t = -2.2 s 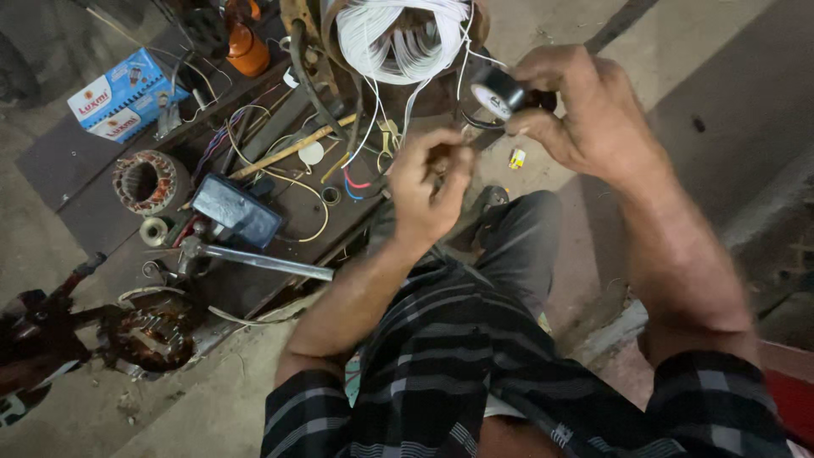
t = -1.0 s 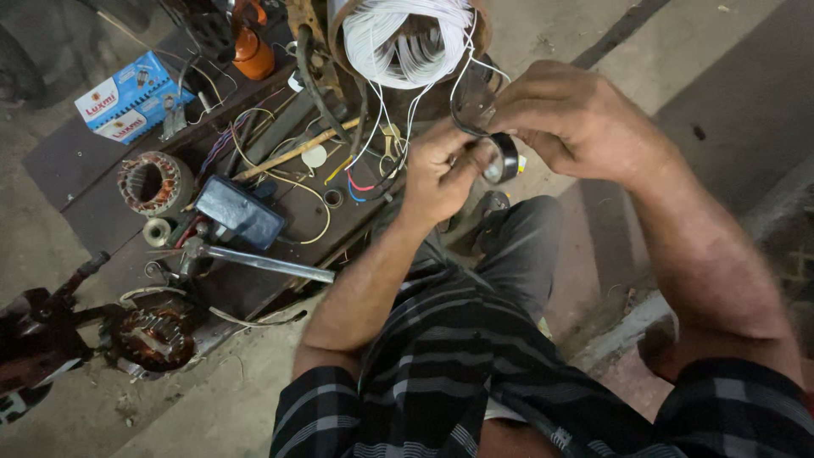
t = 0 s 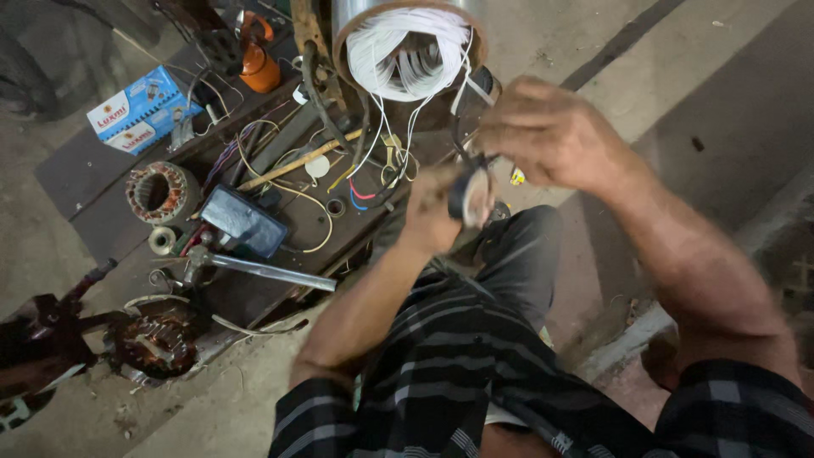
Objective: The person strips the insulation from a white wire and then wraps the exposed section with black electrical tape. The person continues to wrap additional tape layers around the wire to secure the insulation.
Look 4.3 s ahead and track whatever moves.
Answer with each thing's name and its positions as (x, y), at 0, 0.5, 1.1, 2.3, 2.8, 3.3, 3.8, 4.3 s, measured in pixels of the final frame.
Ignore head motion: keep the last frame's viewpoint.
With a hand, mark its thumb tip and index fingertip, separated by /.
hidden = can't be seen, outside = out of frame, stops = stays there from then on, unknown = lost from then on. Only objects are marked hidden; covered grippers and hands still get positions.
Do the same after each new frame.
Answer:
black electrical tape roll: (471, 197) (465, 233) (467, 185) (538, 181) (500, 102) (486, 107) (488, 111) (490, 112)
white wire loop with taped splice: (476, 137) (475, 132) (490, 150) (500, 134) (489, 146) (483, 145) (503, 143) (512, 140)
left hand: (482, 190)/(490, 191) (475, 226)/(486, 219) (490, 181)/(486, 200) (485, 149)/(486, 140) (485, 143)/(468, 129) (477, 127)/(485, 99) (483, 120)/(491, 90) (479, 118)/(485, 89)
right hand: (494, 141)/(482, 140) (497, 147)/(482, 140) (493, 181)/(505, 157) (517, 154)/(512, 148) (501, 144)/(516, 149) (500, 143)/(522, 142) (501, 143)/(535, 131) (508, 138)/(542, 124)

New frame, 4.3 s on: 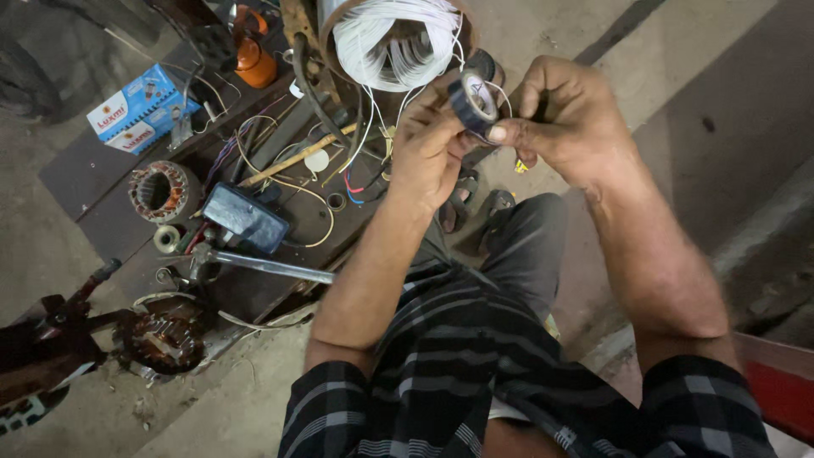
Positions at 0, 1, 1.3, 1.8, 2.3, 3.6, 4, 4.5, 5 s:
black electrical tape roll: (473, 103) (467, 109) (471, 156) (470, 185) (467, 133) (481, 117) (489, 131) (476, 166) (472, 176)
white wire loop with taped splice: (496, 131) (486, 111) (476, 134) (472, 146) (490, 119) (495, 135) (502, 134) (484, 140) (476, 140)
left hand: (462, 109)/(468, 79) (455, 125)/(466, 93) (466, 158)/(469, 107) (466, 178)/(472, 158) (458, 135)/(467, 154) (478, 106)/(461, 117) (470, 117)/(471, 91) (462, 164)/(479, 139) (466, 170)/(473, 165)
right hand: (490, 130)/(524, 114) (481, 116)/(489, 96) (499, 135)/(490, 118) (489, 142)/(477, 138) (473, 153)/(491, 140) (497, 130)/(524, 102) (516, 117)/(537, 91) (511, 146)/(513, 135) (497, 158)/(479, 136)

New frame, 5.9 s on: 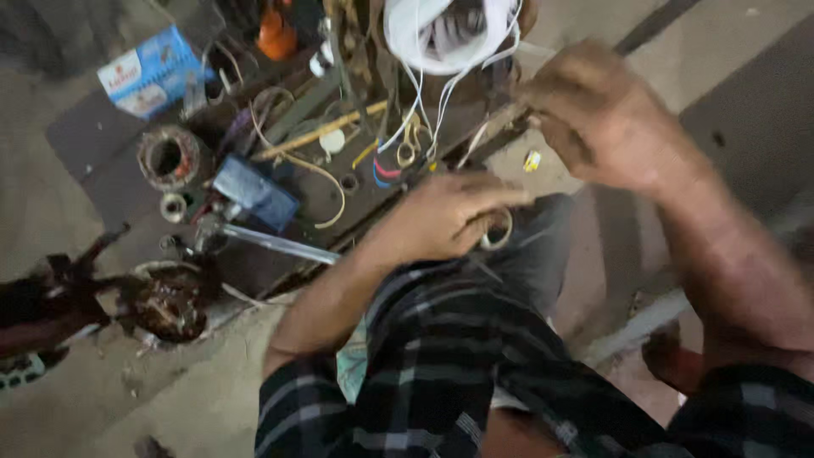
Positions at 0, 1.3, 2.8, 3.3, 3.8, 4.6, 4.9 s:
black electrical tape roll: (493, 228) (487, 137) (475, 119) (471, 123) (474, 123) (475, 123) (479, 115)
white wire loop with taped splice: (515, 76) (517, 72) (504, 60) (485, 68) (486, 66) (486, 54) (486, 51)
left hand: (501, 223)/(525, 201) (471, 131)/(488, 93) (470, 110)/(453, 74) (476, 111)/(448, 67) (470, 113)/(464, 72) (465, 124)/(458, 57) (467, 122)/(465, 58)
right hand: (542, 132)/(522, 107) (527, 86)/(523, 68) (521, 62)/(533, 58) (509, 77)/(504, 69) (506, 68)/(503, 59) (503, 82)/(492, 39) (497, 86)/(495, 38)

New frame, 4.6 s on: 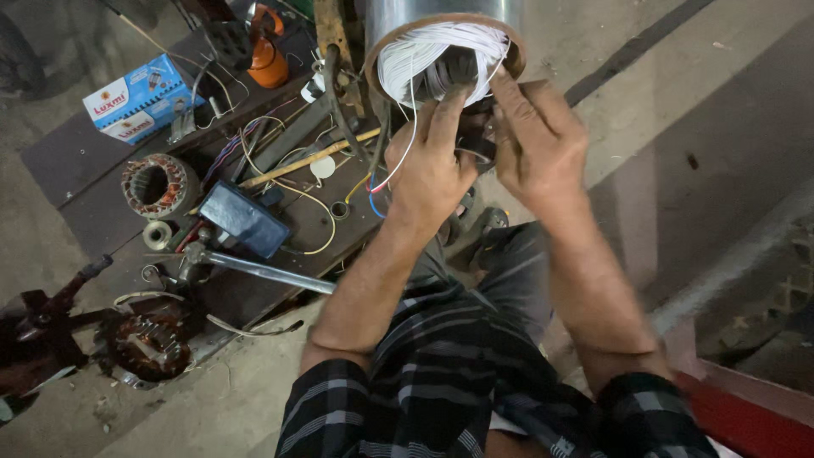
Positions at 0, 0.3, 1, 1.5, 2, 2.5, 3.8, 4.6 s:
black electrical tape roll: (476, 145) (479, 138) (464, 136) (445, 174) (458, 198) (478, 259) (482, 232) (505, 214)
white lead wire: hidden hidden hidden (509, 81) (516, 73) (522, 113) (495, 146) (495, 146)
left hand: (464, 145)/(461, 83) (466, 144)/(468, 85) (452, 142)/(457, 91) (441, 167)/(433, 114) (457, 191)/(462, 156) (482, 230)/(484, 206) (484, 229)/(489, 225) (510, 247)/(494, 213)
right hand: (504, 108)/(496, 69) (497, 111)/(499, 68) (478, 101)/(485, 73) (520, 115)/(526, 106) (511, 97)/(510, 119) (519, 141)/(516, 136) (493, 272)/(500, 207) (514, 211)/(514, 186)

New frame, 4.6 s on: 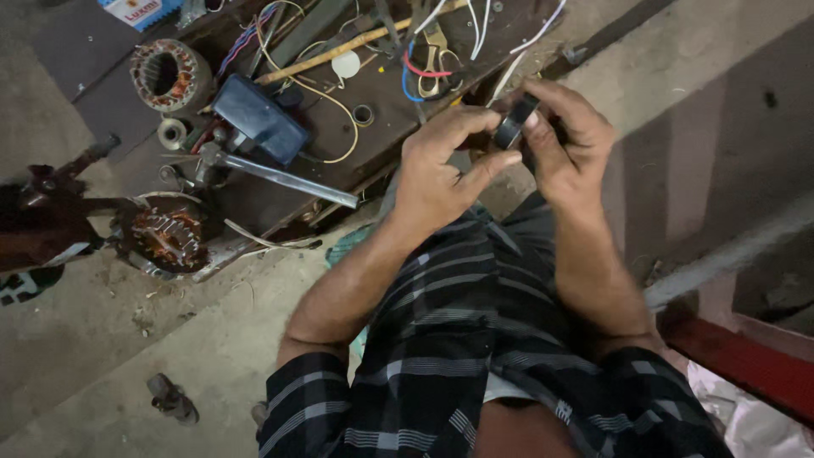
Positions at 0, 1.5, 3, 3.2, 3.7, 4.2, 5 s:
black electrical tape roll: (515, 121) (516, 135) (490, 145) (495, 150) (470, 152) (501, 94) (451, 100)
white lead wire: (547, 25) (547, 25) (547, 25) (547, 25) (547, 25) (547, 25) outside
black cable with red, blue and yellow leads: (407, 48) (407, 48) (407, 48) (407, 48) (407, 48) (400, 75) (389, 94)
left hand: (517, 160)/(500, 114) (510, 167)/(504, 148) (467, 159)/(463, 127) (465, 156)/(459, 142) (440, 144)/(447, 150) (421, 94)/(415, 33) (407, 108)/(394, 33)
right hand: (528, 120)/(531, 87) (527, 121)/(520, 99) (488, 155)/(508, 160) (485, 161)/(508, 171) (468, 165)/(487, 162) (472, 131)/(490, 79) (429, 116)/(443, 98)

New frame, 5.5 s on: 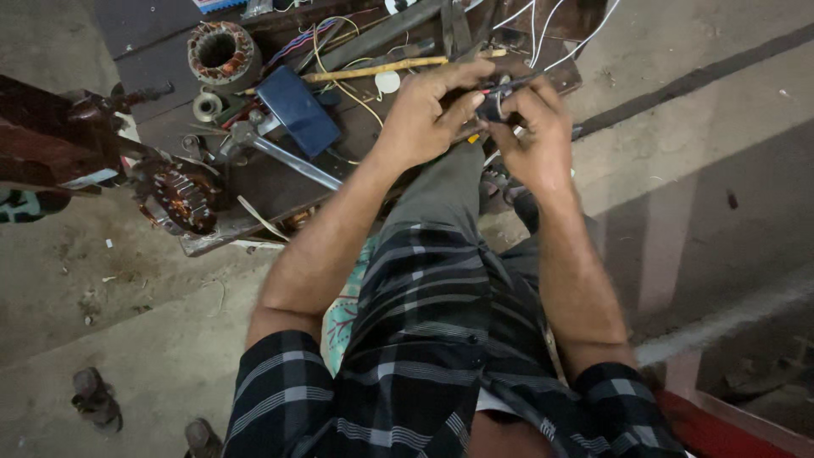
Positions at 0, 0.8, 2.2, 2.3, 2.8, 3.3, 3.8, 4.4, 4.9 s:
black electrical tape roll: (496, 106) (499, 127) (533, 134) (530, 142) (525, 79) (539, 149) (538, 74) (549, 146) hidden
white lead wire: (579, 46) (572, 50) (620, 69) (611, 66) (619, 62) (609, 72) (618, 67) stops
black cable with red, blue and yellow leads: (473, 92) (481, 82) (499, 81) (495, 75) (488, 72) (495, 66) (493, 64) stops
left hand: (478, 100)/(483, 78) (492, 113)/(495, 101) (512, 121)/(507, 113) (513, 122)/(511, 109) (497, 130)/(506, 112) (520, 127)/(523, 113) (516, 122)/(518, 107) (522, 128)/(529, 106) (522, 124)/(534, 103)
right hand: (485, 124)/(500, 112) (484, 151)/(507, 138) (537, 122)/(534, 99) (536, 127)/(538, 110) (526, 114)/(563, 84) (546, 136)/(550, 121) (542, 99)/(565, 69) (560, 129)/(548, 120) (548, 81)/(537, 67)

